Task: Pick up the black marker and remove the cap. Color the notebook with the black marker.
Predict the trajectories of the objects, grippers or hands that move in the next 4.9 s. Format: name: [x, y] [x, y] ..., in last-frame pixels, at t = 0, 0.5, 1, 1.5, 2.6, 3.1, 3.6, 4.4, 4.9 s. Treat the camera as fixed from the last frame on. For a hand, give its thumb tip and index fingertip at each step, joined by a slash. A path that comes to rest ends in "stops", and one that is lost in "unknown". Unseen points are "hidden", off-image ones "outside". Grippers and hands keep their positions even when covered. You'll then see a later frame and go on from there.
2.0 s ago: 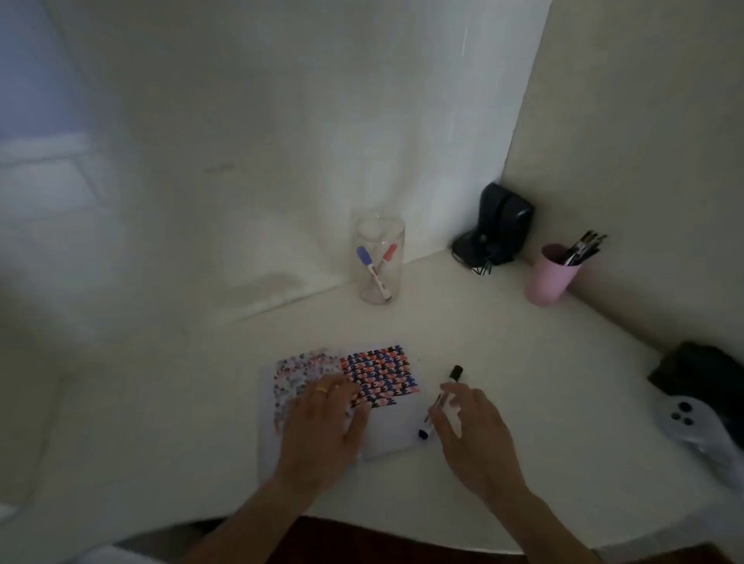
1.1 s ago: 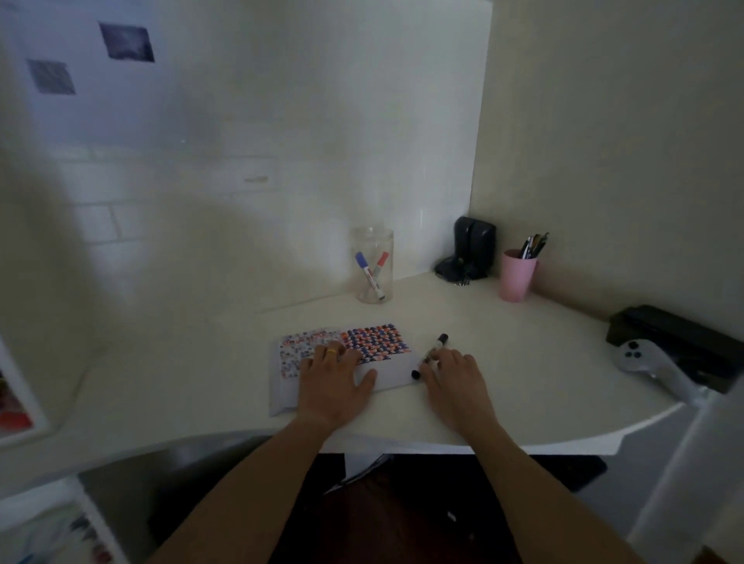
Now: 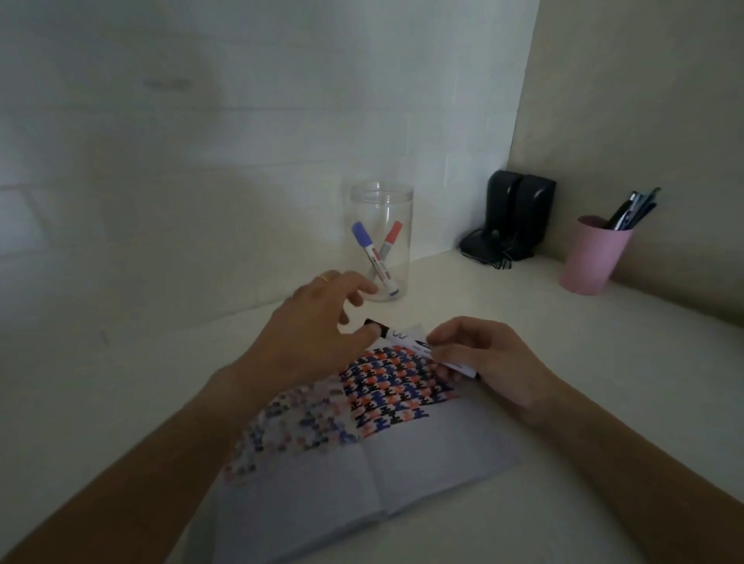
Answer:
black whiteboard marker: [421, 349] [460, 325] [541, 289] [503, 298] [498, 370] [501, 370] [498, 373] [514, 346] [465, 312]
black marker cap: [375, 328] [400, 349] [371, 328] [387, 371] [391, 373] [392, 373] [391, 373] [394, 371] [382, 355]
left hand: [383, 326]/[378, 295] [414, 350]/[410, 344] [378, 311]/[375, 359] [408, 377]/[409, 366] [406, 381]/[403, 372] [405, 381]/[404, 371] [405, 381]/[402, 373] [405, 380]/[403, 371] [381, 341]/[379, 367]
right hand: [434, 355]/[431, 350] [426, 326]/[416, 345] [504, 282]/[504, 301] [460, 311]/[459, 316] [445, 397]/[447, 395] [447, 397]/[452, 395] [442, 400]/[447, 398] [460, 359]/[460, 360] [432, 321]/[427, 314]

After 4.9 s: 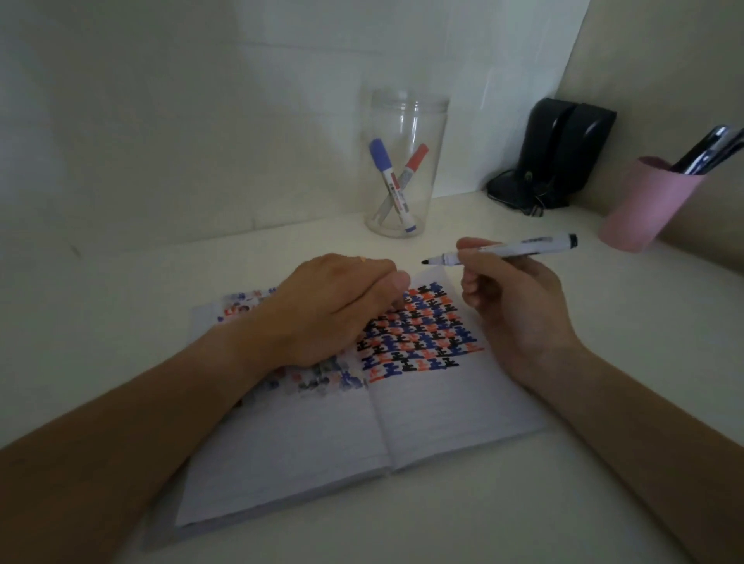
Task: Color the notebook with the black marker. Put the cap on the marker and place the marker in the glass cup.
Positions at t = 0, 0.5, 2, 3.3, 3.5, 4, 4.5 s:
black whiteboard marker: [501, 251] [483, 255] [460, 272] [451, 270] [454, 188] [435, 45] [400, 169]
black marker cap: [395, 294] [384, 274] hidden [431, 212] [476, 132] outside [421, 138]
left hand: [401, 272]/[392, 306] [395, 280]/[382, 271] [399, 268]/[398, 277] [378, 259]/[377, 256] [379, 265]/[372, 266] stops
right hand: [461, 258]/[455, 251] [469, 250]/[461, 248] [456, 268]/[432, 265] [445, 272]/[431, 271] [455, 185]/[477, 145] [449, 40]/outside [437, 80]/[435, 83]

